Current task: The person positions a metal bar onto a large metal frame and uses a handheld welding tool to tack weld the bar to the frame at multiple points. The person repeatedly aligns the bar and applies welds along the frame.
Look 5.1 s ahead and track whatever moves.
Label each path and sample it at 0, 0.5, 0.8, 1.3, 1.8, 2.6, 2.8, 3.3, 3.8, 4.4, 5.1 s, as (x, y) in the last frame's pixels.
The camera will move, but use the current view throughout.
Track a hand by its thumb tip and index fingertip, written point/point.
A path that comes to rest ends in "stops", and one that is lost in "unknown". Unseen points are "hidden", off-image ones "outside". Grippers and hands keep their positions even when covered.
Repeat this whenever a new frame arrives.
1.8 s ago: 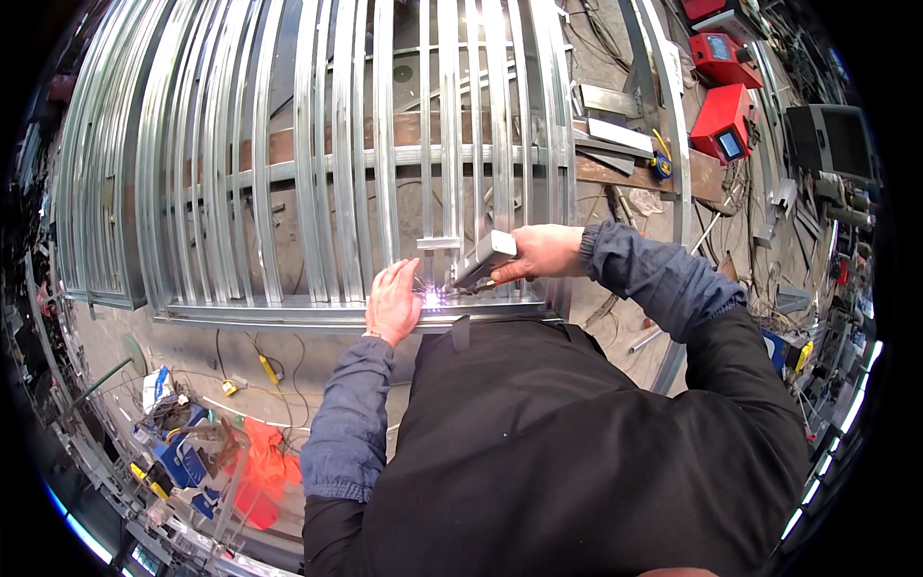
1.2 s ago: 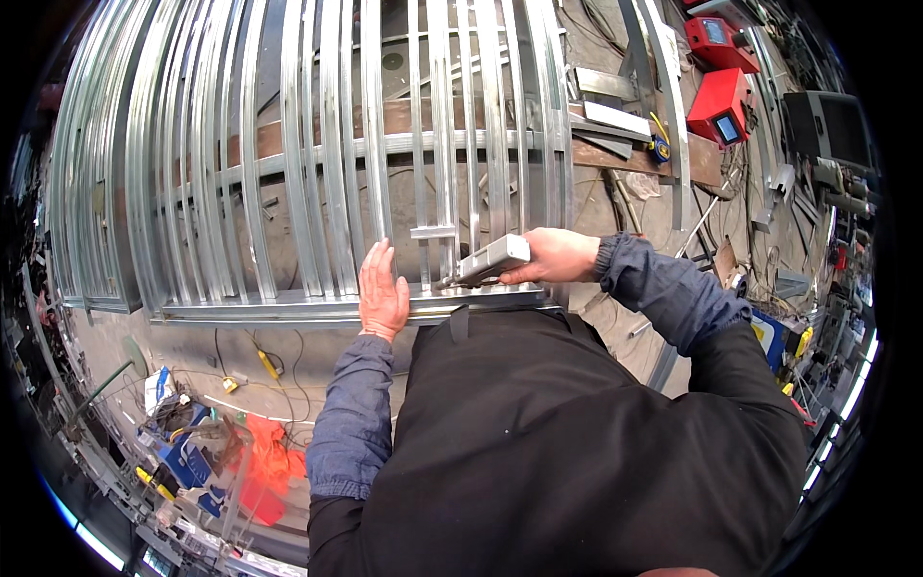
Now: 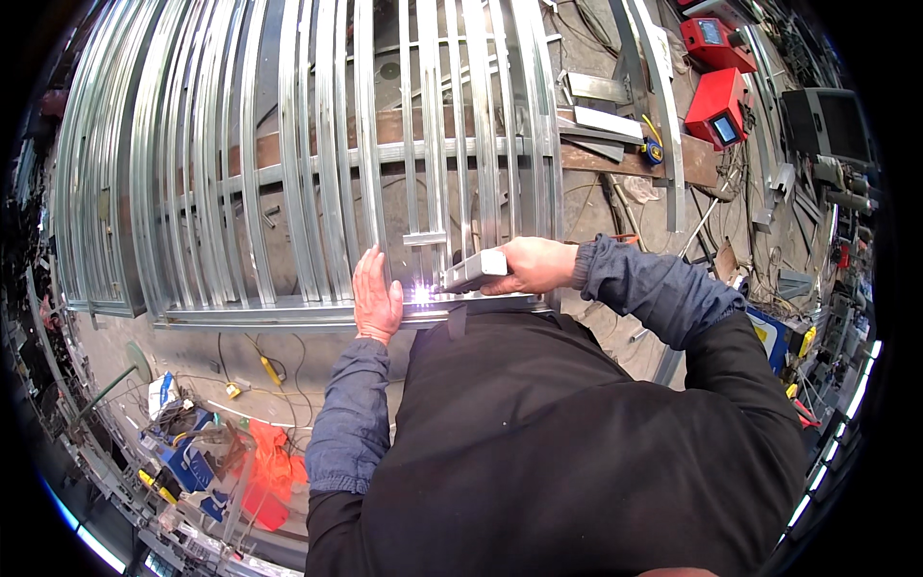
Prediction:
handheld welding gun with yellow grip: (480, 270) (505, 239) (501, 143) (493, 119) (495, 121) (495, 121) (495, 121) (495, 121) (495, 121) (500, 123) (465, 245)
short metal spacer block: (424, 238) (424, 238) (424, 238) (424, 238) (425, 239) (420, 242) (389, 207) (400, 223) stops
left hand: (397, 282)/(381, 252) (396, 282)/(379, 251) (390, 281)/(374, 249) (390, 277)/(369, 245) (395, 278)/(372, 244) (401, 279)/(377, 246) (401, 282)/(375, 249) (409, 276)/(388, 249) (403, 275)/(392, 257) (386, 275)/(385, 255) (375, 277)/(371, 259)
right hand: (489, 296)/(485, 274) (513, 264)/(507, 240) (497, 155)/(492, 156) (498, 119)/(499, 125) (438, 246)/(434, 216) (436, 248)/(434, 235) (410, 220)/(407, 202) (414, 231)/(415, 218) (456, 204)/(459, 170) (503, 132)/(500, 130) (477, 258)/(474, 246)

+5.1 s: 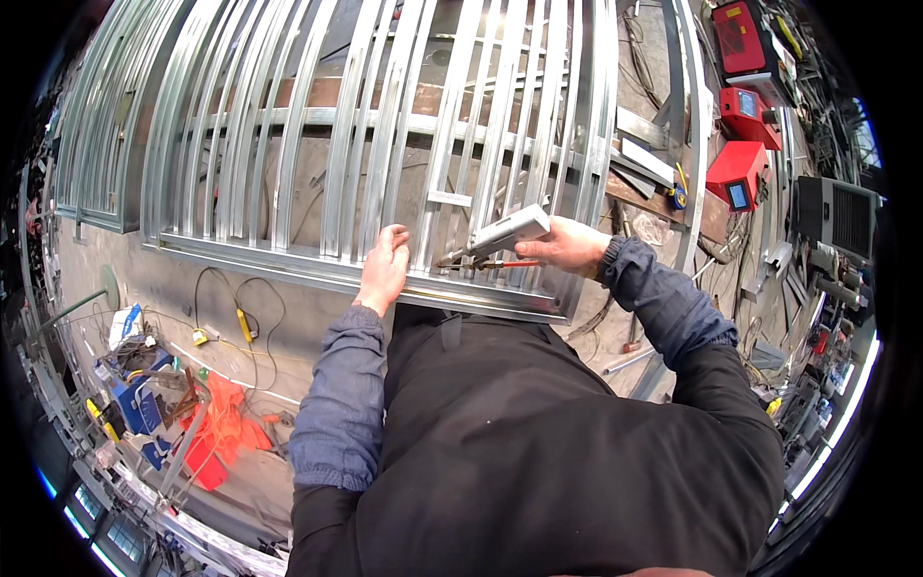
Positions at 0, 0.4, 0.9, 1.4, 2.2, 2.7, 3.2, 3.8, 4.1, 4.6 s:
handheld welding gun with yellow grip: (511, 234) (497, 235) (490, 230) (489, 226) (490, 226) (491, 222) (471, 225) (473, 226) (472, 228) (529, 227)
left hand: (402, 247)/(401, 228) (407, 253)/(407, 233) (406, 254)/(407, 235) (405, 257)/(406, 236) (403, 259)/(407, 237) (401, 255)/(402, 228) (349, 283)/(325, 263) (390, 308)/(364, 284) (391, 314)/(367, 287) (389, 319)/(368, 288)
right hand: (518, 249)/(512, 239) (503, 252)/(498, 241) (497, 249)/(495, 238) (493, 247)/(491, 232) (494, 247)/(492, 236) (495, 242)/(491, 230) (476, 247)/(478, 237) (477, 249)/(479, 239) (476, 250)/(480, 242) (537, 247)/(531, 238)

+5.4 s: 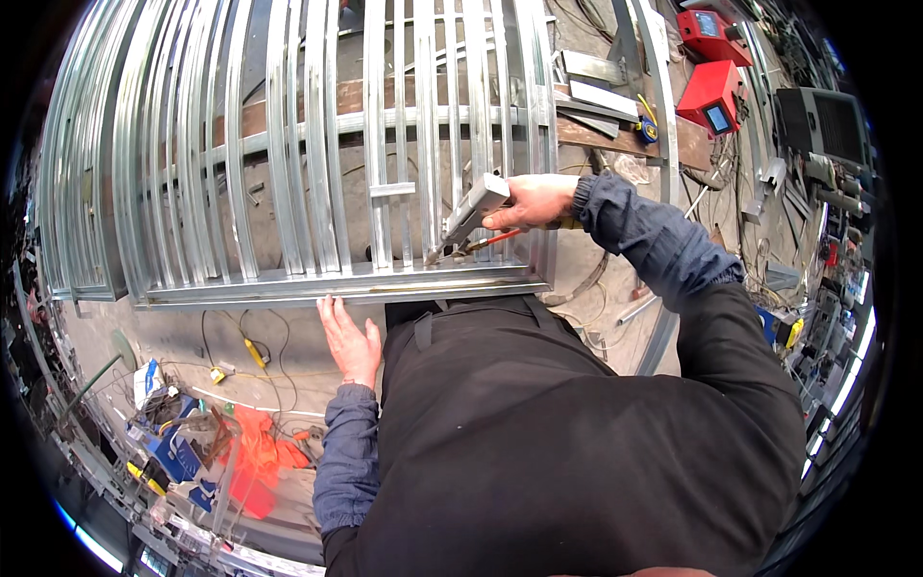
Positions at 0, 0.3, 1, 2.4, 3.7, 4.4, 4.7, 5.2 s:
handheld welding gun with yellow grip: (477, 208) (475, 208) (480, 211) (443, 91) (443, 91) (443, 91) (454, 96) (452, 93)
short metal spacer block: (392, 189) (392, 189) (392, 189) (394, 190) (363, 196) stops
left hand: (366, 322)/(338, 297) (366, 322)/(338, 297) (365, 323)/(337, 298) (361, 274)/(351, 239) (360, 258)/(344, 234) (372, 259)/(355, 230) (369, 261)/(353, 231) (372, 271)/(354, 239)
right hand: (488, 228)/(485, 217) (481, 229)/(484, 219) (490, 230)/(488, 217) (408, 206)/(403, 181) (379, 204)/(377, 192) (443, 169)/(443, 138) (488, 148)/(507, 118) (458, 102)/(458, 105)

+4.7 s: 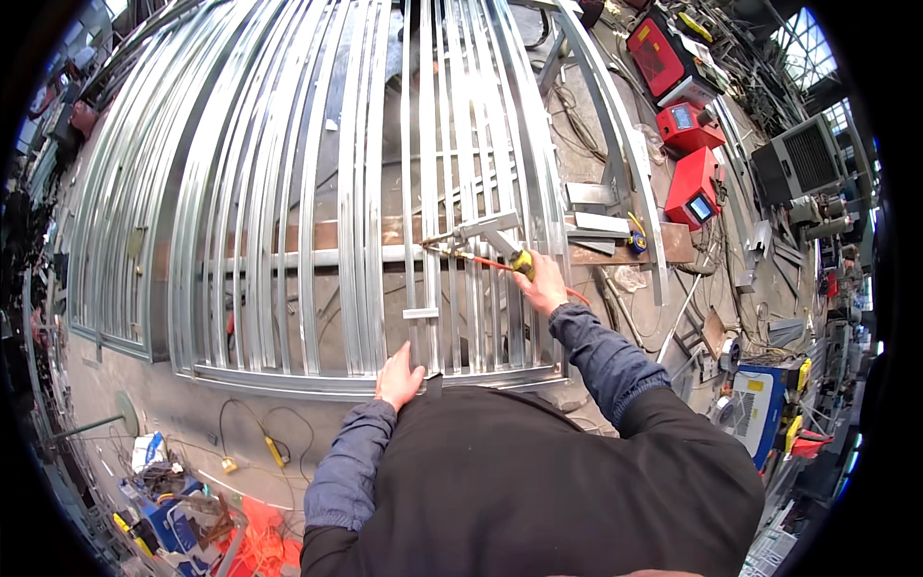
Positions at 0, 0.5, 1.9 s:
handheld welding gun with yellow grip: (492, 232) (489, 230) (464, 324)
right hand: (516, 274)/(529, 248) (493, 237)/(491, 238) (475, 335)/(479, 333)

